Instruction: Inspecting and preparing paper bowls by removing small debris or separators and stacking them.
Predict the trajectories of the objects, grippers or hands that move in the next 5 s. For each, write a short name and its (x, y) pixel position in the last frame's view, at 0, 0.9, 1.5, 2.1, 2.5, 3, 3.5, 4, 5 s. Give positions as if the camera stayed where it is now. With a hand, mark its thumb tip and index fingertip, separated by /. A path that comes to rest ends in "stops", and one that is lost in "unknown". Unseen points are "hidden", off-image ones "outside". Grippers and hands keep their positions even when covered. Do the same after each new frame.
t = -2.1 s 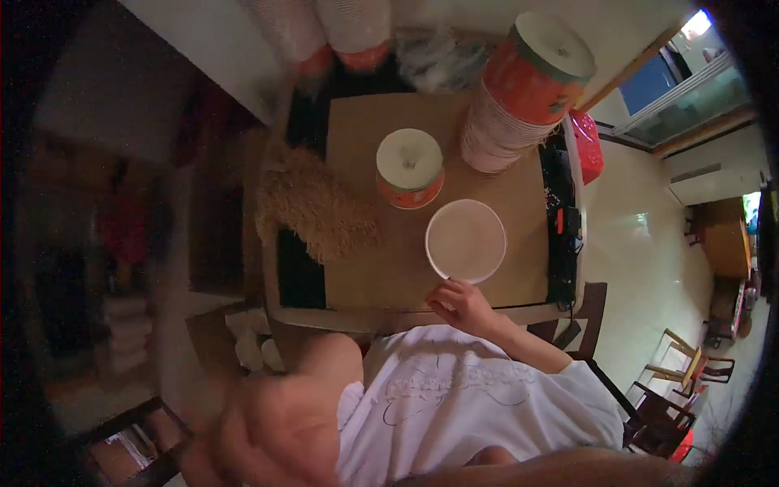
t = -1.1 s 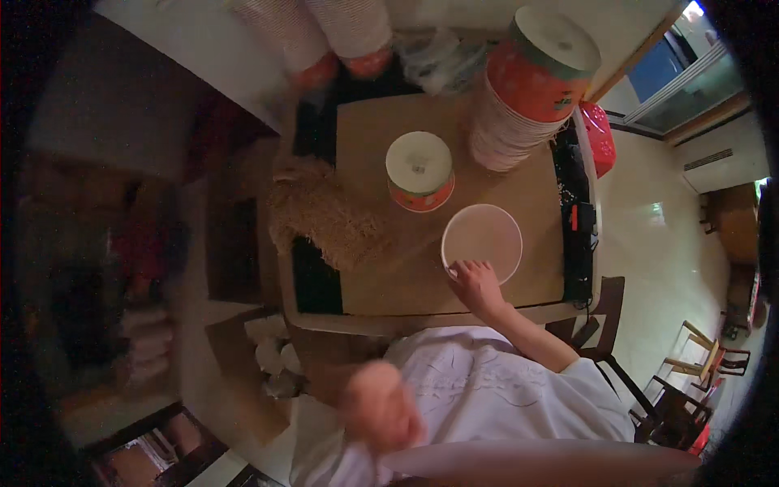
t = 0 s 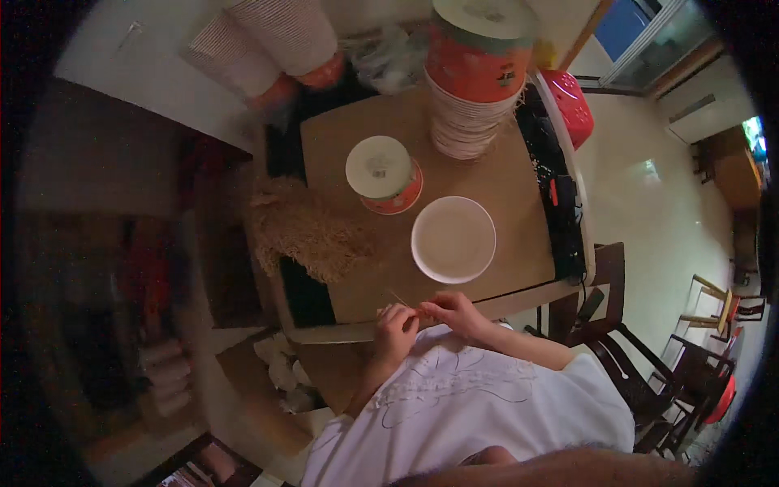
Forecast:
orange paper bowl with white interior: (454, 240) (454, 240) (452, 238) (466, 261) (469, 262) (472, 262) (470, 263) stops
left hand: (416, 318)/(414, 314) (416, 313)/(412, 312) (420, 272)/(406, 267) (411, 267)/(412, 261) (414, 273)/(415, 264) (429, 288)/(430, 279) (423, 273)/(420, 280) (424, 276)/(423, 280) (413, 272)/(411, 265)
right hand: (426, 306)/(426, 314) (535, 246)/(534, 249) (590, 248)/(589, 245) (439, 272)/(439, 269) (435, 271)/(436, 268) (436, 281)/(435, 284) (435, 280)/(436, 280) (435, 279)/(435, 278) (432, 266)/(433, 262)

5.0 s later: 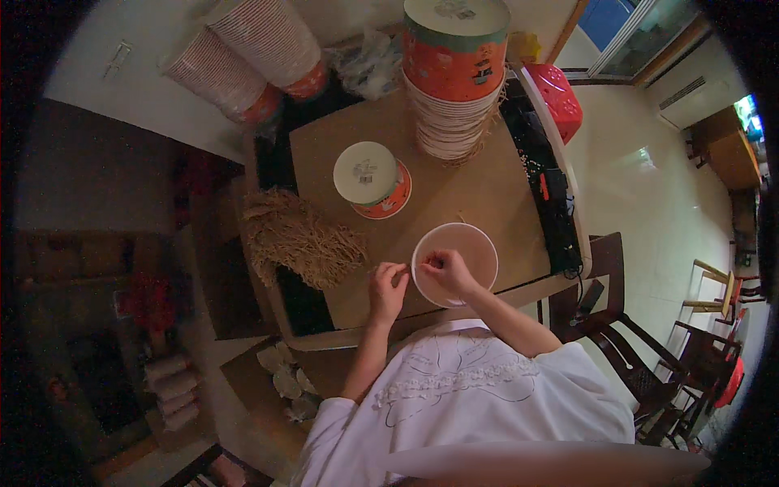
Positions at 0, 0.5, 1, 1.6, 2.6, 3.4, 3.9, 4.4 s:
orange paper bowl with white interior: (455, 264) (456, 264) (461, 264) (461, 285) (454, 289) (458, 287) (460, 287) (454, 290)
left hand: (405, 275)/(403, 268) (409, 275)/(407, 268) (405, 267)/(407, 265) (423, 240)/(422, 243) (421, 256)/(424, 251) (432, 253)/(430, 251) (428, 251)/(427, 247) (418, 246)/(422, 247)
right hand: (424, 269)/(425, 264) (419, 268)/(424, 267) (412, 310)/(403, 302) (428, 248)/(433, 247) (435, 244)/(434, 245) (437, 243)/(437, 244) (437, 245)/(438, 245) (432, 249)/(432, 247)

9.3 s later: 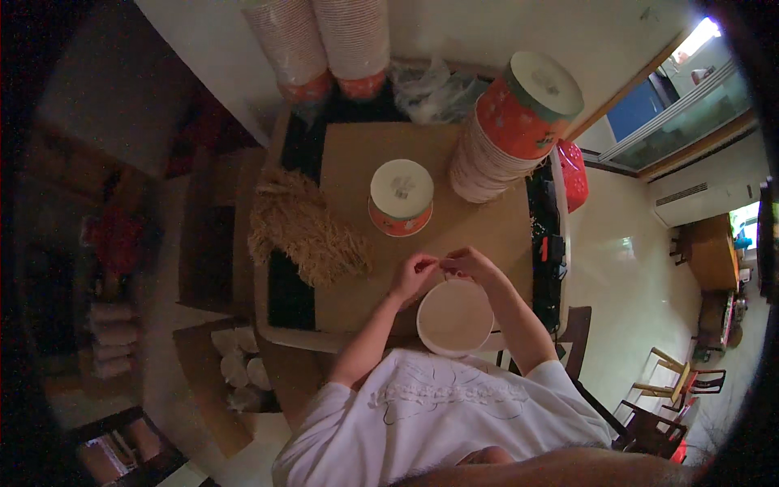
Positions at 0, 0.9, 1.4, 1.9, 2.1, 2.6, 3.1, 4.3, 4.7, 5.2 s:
orange paper bowl with white interior: (455, 318) (450, 316) (450, 321) (451, 318) (452, 318) (454, 318) (454, 318) (444, 297) stops
left hand: (433, 265)/(434, 262) (435, 259)/(436, 259) (425, 267)/(424, 266) (439, 274)/(440, 270) (441, 274)/(442, 271) (440, 269)/(440, 267) (443, 276)/(442, 274) (410, 265)/(412, 261) (460, 325)/(458, 319) (449, 314)/(441, 312)
right hand: (442, 262)/(445, 270) (444, 265)/(446, 273) (448, 278)/(446, 283) (452, 274)/(448, 275) (454, 274)/(452, 276) (450, 276)/(448, 281) (456, 286)/(453, 280) (486, 304)/(488, 308) (463, 308)/(458, 312) (451, 311)/(448, 314)

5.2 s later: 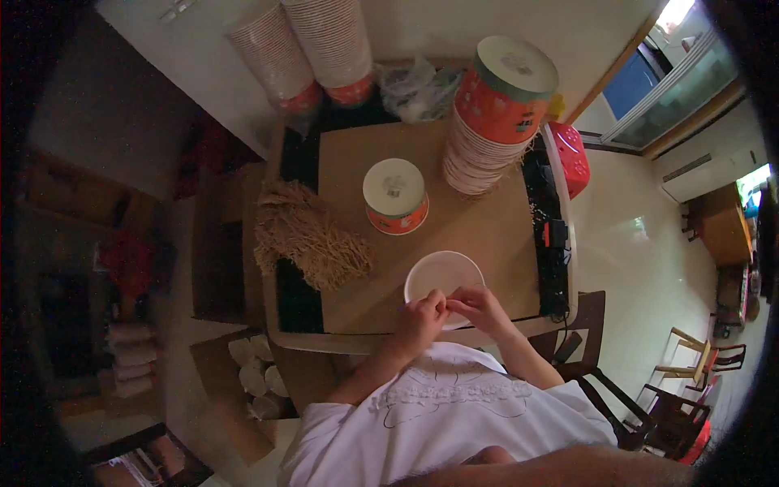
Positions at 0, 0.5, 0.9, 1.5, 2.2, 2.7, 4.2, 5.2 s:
orange paper bowl with white interior: (444, 287) (444, 287) (444, 287) (444, 287) (444, 287) (444, 287) (427, 278) (437, 285)
left hand: (448, 308)/(439, 306) (454, 320)/(442, 315) (455, 337)/(448, 329) (444, 301)/(442, 298) (441, 282)/(438, 281) (414, 307)/(412, 306) (419, 308)/(416, 304) (427, 310)/(418, 308)
right hand: (450, 305)/(447, 307) (464, 283)/(459, 286) (459, 293)/(459, 295) (451, 304)/(452, 303) (452, 289)/(455, 288) (425, 307)/(424, 308) (460, 322)/(460, 318) (469, 315)/(470, 312)

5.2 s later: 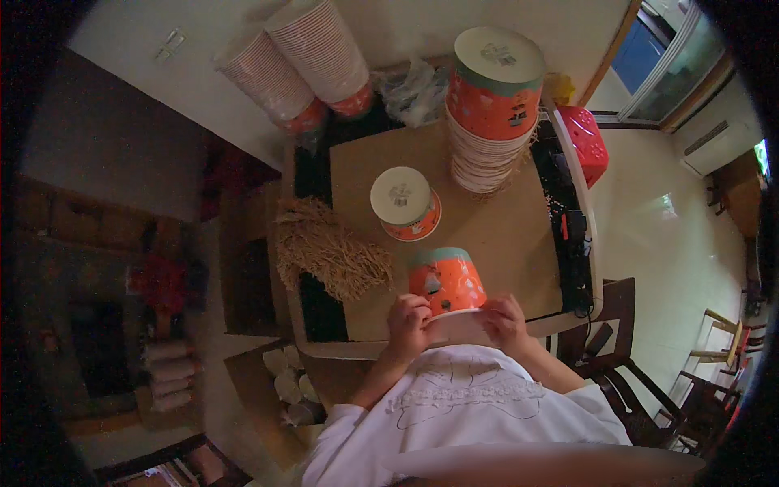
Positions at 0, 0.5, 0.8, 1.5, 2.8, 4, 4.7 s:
orange paper bowl with white interior: (447, 290) (454, 297) (459, 301) (457, 297) (458, 298) (460, 302) (464, 302)
left hand: (438, 315)/(427, 314) (442, 315)/(442, 305) (444, 314)/(445, 303) (446, 302)/(448, 293) (424, 277)/(424, 270) (422, 277)/(431, 270) (427, 279)/(432, 274)
right hand: (481, 317)/(481, 315) (476, 322)/(475, 317) (478, 322)/(475, 318) (478, 312)/(477, 306) (491, 317)/(495, 312) (438, 280)/(436, 278) (439, 279)/(436, 279)

